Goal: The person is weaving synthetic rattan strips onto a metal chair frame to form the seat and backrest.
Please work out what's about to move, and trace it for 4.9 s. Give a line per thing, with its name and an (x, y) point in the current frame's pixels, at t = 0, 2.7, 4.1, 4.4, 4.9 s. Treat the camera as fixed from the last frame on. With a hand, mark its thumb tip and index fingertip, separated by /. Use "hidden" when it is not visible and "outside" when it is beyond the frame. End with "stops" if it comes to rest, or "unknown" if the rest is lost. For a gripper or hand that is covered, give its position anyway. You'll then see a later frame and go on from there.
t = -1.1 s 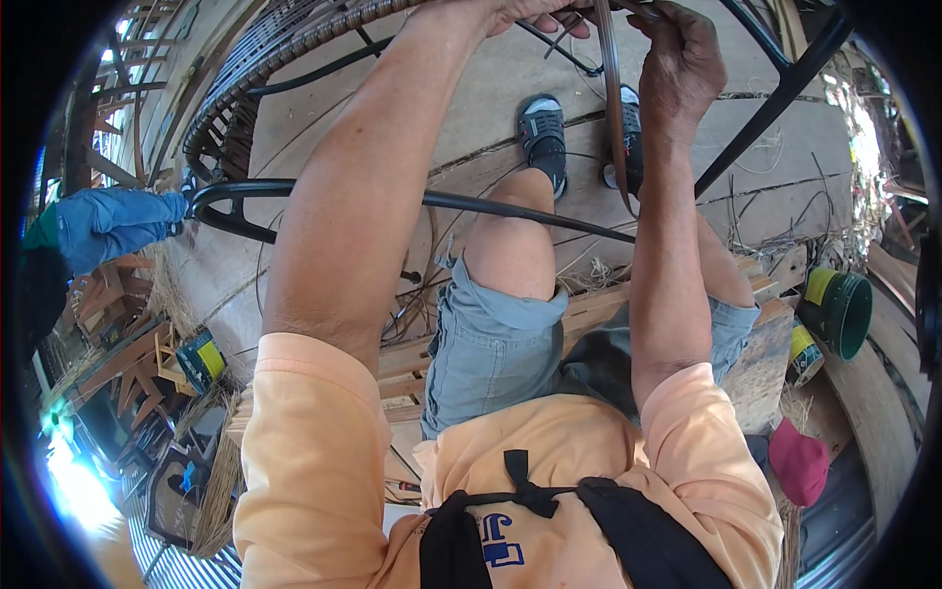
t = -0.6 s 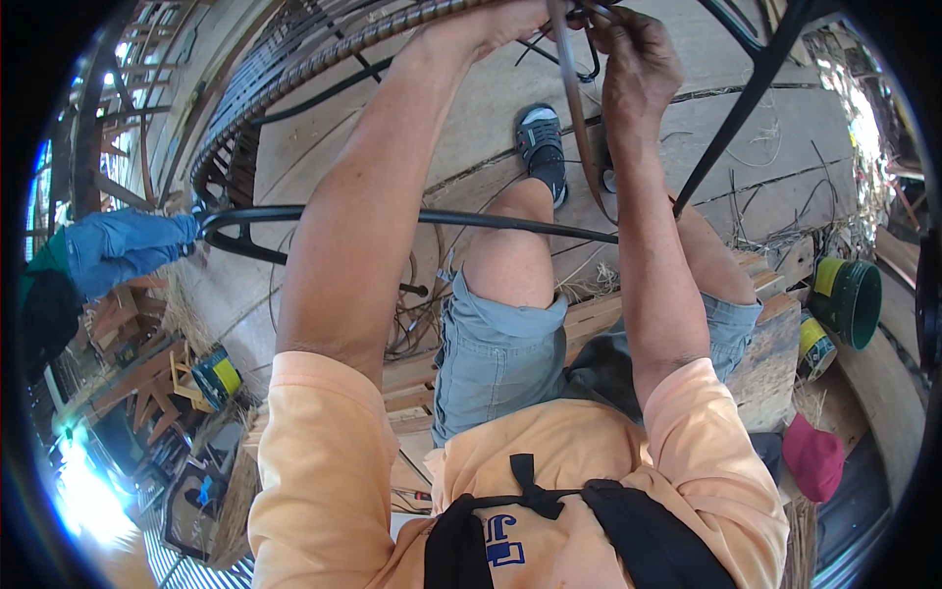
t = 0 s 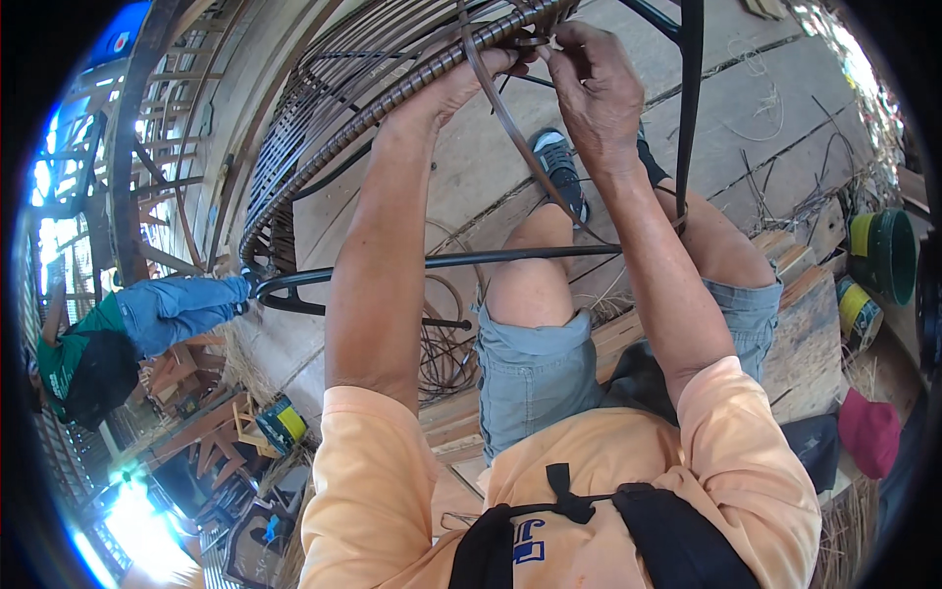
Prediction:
black metal chair with brown woven rattan: (412, 41) (424, 32) (433, 26) (438, 27) (429, 27)
long brown synthetic rattan strip: (497, 106) (501, 105) (450, 115) (446, 115) (437, 120)
left hand: (509, 54)/(523, 40) (498, 40)/(497, 39) (508, 53)/(501, 45) (529, 58)/(521, 61) (535, 54)/(521, 51)
right hand: (552, 53)/(555, 37) (512, 58)/(504, 81) (502, 62)/(495, 80) (516, 64)/(501, 87) (465, 59)/(454, 71)

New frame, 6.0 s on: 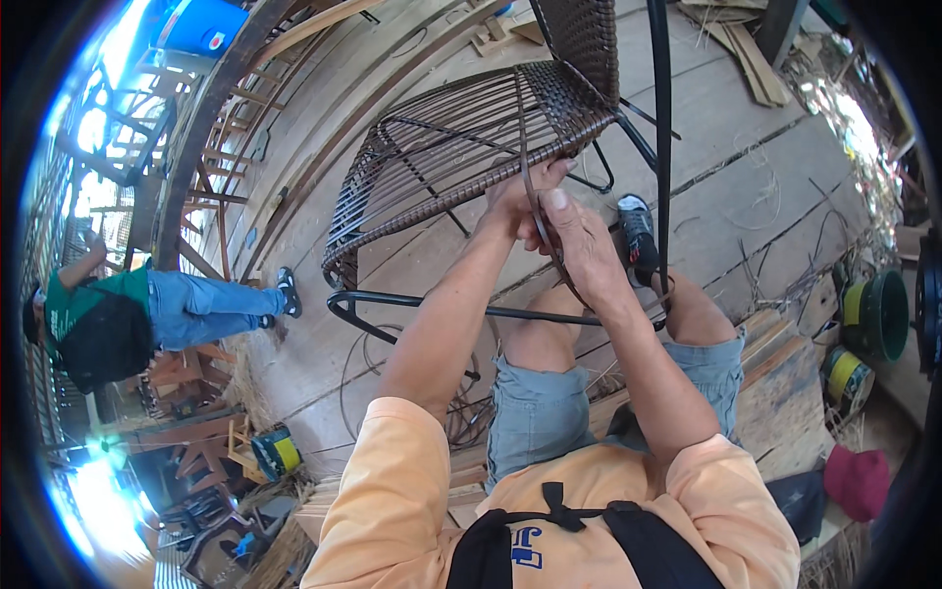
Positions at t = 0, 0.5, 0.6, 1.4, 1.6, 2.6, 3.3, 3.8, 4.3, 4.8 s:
black metal chair with brown woven rattan: (500, 130) (495, 124) (498, 128) (508, 130) (508, 130) (508, 113) (504, 102) (515, 105) (529, 106) (521, 104)
long brown synthetic rattan strip: (542, 224) (562, 164) (567, 161) (577, 186) (576, 186) (577, 184) (580, 178) (583, 176) (558, 188) (553, 183)
left hand: (568, 166)/(558, 153) (574, 166)/(557, 150) (572, 170)/(557, 152) (473, 45)/(508, 84) (492, 38)/(497, 79) (489, 11)/(493, 54) (544, 152)/(540, 123) (542, 151)/(543, 120) (533, 156)/(512, 138) (526, 164)/(509, 148)
right hand: (547, 193)/(522, 214) (571, 181)/(560, 199) (577, 177)/(570, 196) (596, 212)/(594, 210) (596, 226)/(589, 214) (596, 223)/(581, 217) (598, 203)/(576, 207) (601, 202)/(584, 214) (572, 210)/(561, 233) (572, 197)/(566, 223)

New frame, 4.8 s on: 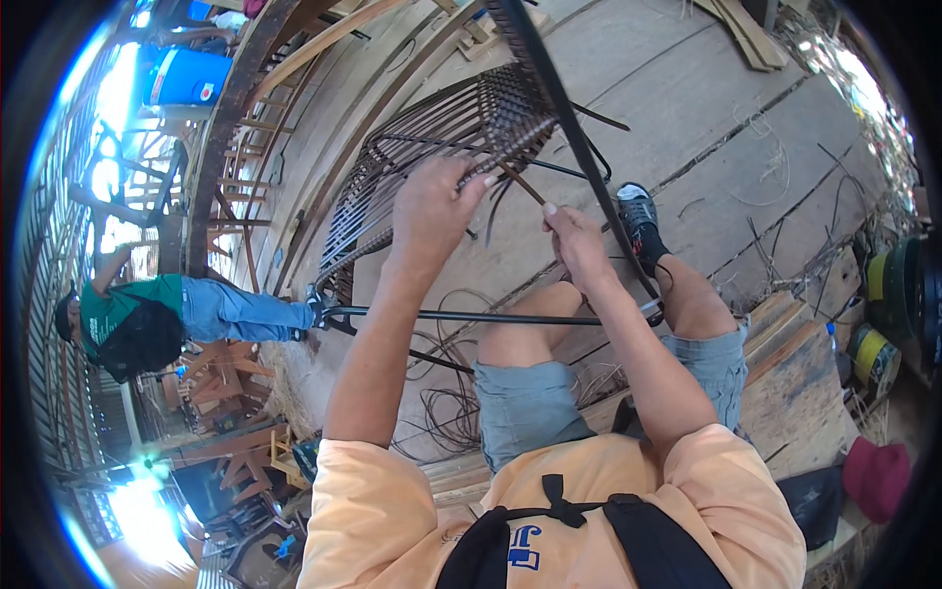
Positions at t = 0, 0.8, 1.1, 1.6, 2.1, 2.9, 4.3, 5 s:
black metal chair with brown woven rattan: (459, 133) (469, 184) (473, 174) (474, 168) (466, 171) (470, 181) (473, 165) (467, 142)
long brown synthetic rattan strip: (530, 191) (541, 246) (537, 241) (520, 237) (495, 238) (521, 236) (533, 221) (524, 198)
left hand: (486, 182)/(470, 169) (483, 248)/(488, 236) (486, 250)/(497, 234) (488, 244)/(494, 222) (473, 256)/(470, 234) (559, 296)/(540, 295) (523, 228)/(512, 208) (506, 194)/(495, 176)
right hand: (549, 204)/(547, 229) (567, 244)/(563, 272) (546, 252)/(545, 280) (493, 275)/(496, 279) (493, 261)/(483, 246) (540, 223)/(529, 252) (549, 235)/(547, 247) (542, 216)/(541, 220)

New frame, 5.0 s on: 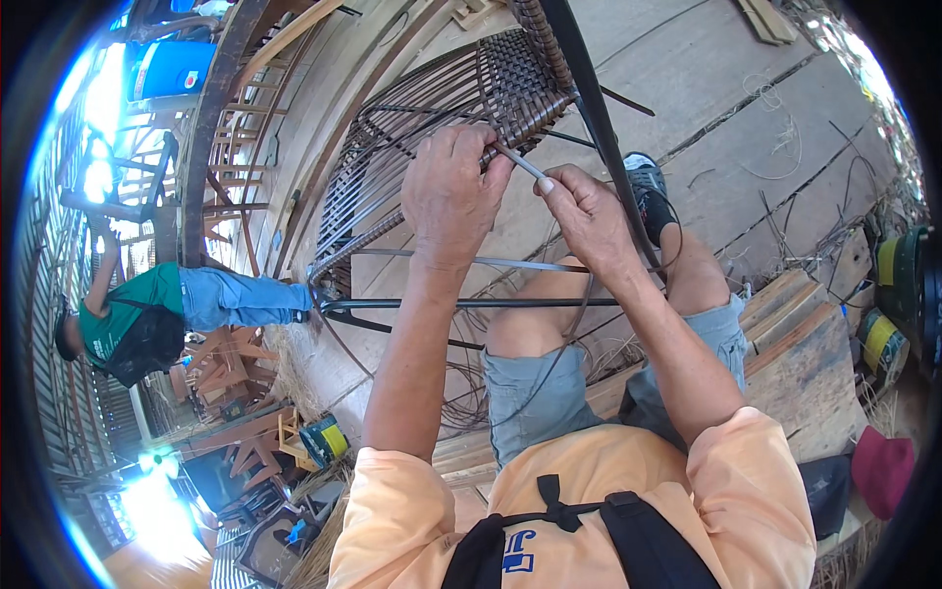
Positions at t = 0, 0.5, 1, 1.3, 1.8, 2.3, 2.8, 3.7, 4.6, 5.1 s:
long brown synthetic rattan strip: (524, 165) (520, 177) (417, 210) (444, 213) (457, 223) (471, 236) (538, 211) (516, 171) (586, 188) (636, 238)
left hand: (504, 160)/(492, 141) (496, 162)/(491, 137) (427, 123)/(432, 123) (451, 132)/(453, 132) (465, 155)/(458, 148) (478, 179)/(476, 163) (493, 207)/(502, 159) (483, 207)/(492, 155) (544, 185)/(549, 174) (734, 404)/(738, 398)
right hand: (545, 183)/(544, 188) (541, 212)/(528, 220) (528, 201)/(517, 188) (508, 198)/(507, 172) (512, 200)/(507, 189) (508, 199)/(488, 183) (535, 164)/(532, 192) (524, 180)/(516, 177) (671, 231)/(653, 236) (667, 258)/(667, 243)

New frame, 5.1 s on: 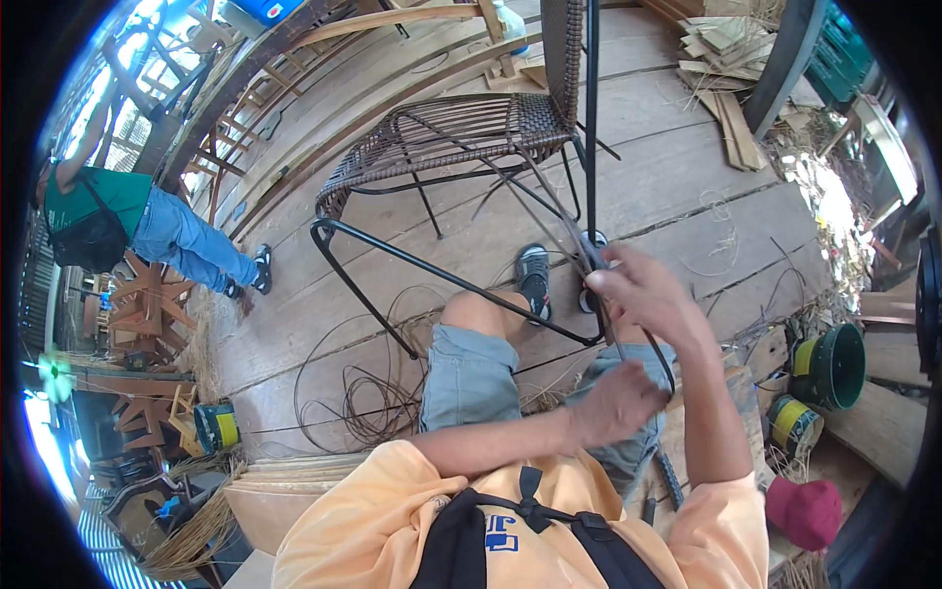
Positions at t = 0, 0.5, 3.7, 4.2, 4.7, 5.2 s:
long brown synthetic rattan strip: (589, 258) (683, 286) (786, 234) (765, 251) (675, 250) (658, 222)
left hand: (651, 409)/(656, 403) (629, 353)/(634, 353) (746, 240)/(762, 236) (756, 364)/(770, 356) (748, 470)/(758, 460) (750, 442)/(749, 438)
right hand: (611, 269)/(611, 266) (678, 345)/(660, 348) (869, 344)/(859, 321) (803, 299)/(808, 299) (689, 280)/(692, 286) (669, 250)/(662, 250)

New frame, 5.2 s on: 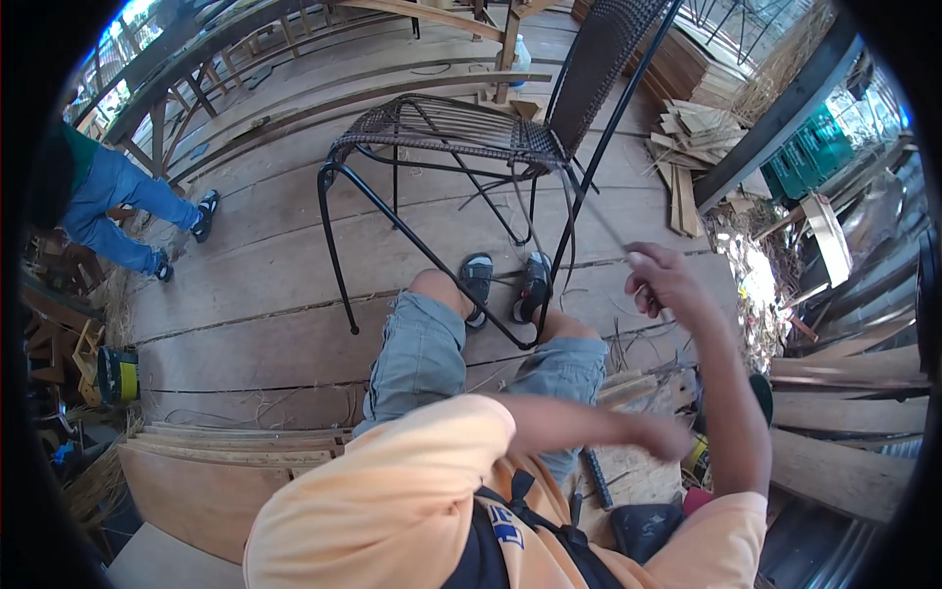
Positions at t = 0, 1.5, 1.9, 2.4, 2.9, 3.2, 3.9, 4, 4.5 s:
black metal chair with brown woven rattan: (483, 133) (483, 133) (483, 133) (483, 133) (509, 128) (503, 130) (512, 128) (513, 130) (498, 148)
long brown synthetic rattan strip: (621, 247) (638, 299) (687, 277) (563, 283) (528, 175) (519, 173) (524, 187) (525, 190) (520, 202)
left hand: (675, 446)/(673, 444) (686, 405)/(685, 398) (624, 199)/(632, 207) (597, 359)/(608, 350) (500, 170)/(504, 152) (509, 173)/(511, 159) (515, 170)/(522, 157) (517, 172)/(525, 157) (518, 83)/(502, 123)
right hand: (641, 259)/(631, 262) (678, 277)/(669, 270) (786, 389)/(788, 384) (779, 314)/(771, 307) (573, 180)/(574, 163) (532, 175)/(534, 175) (538, 193)/(528, 200) stops

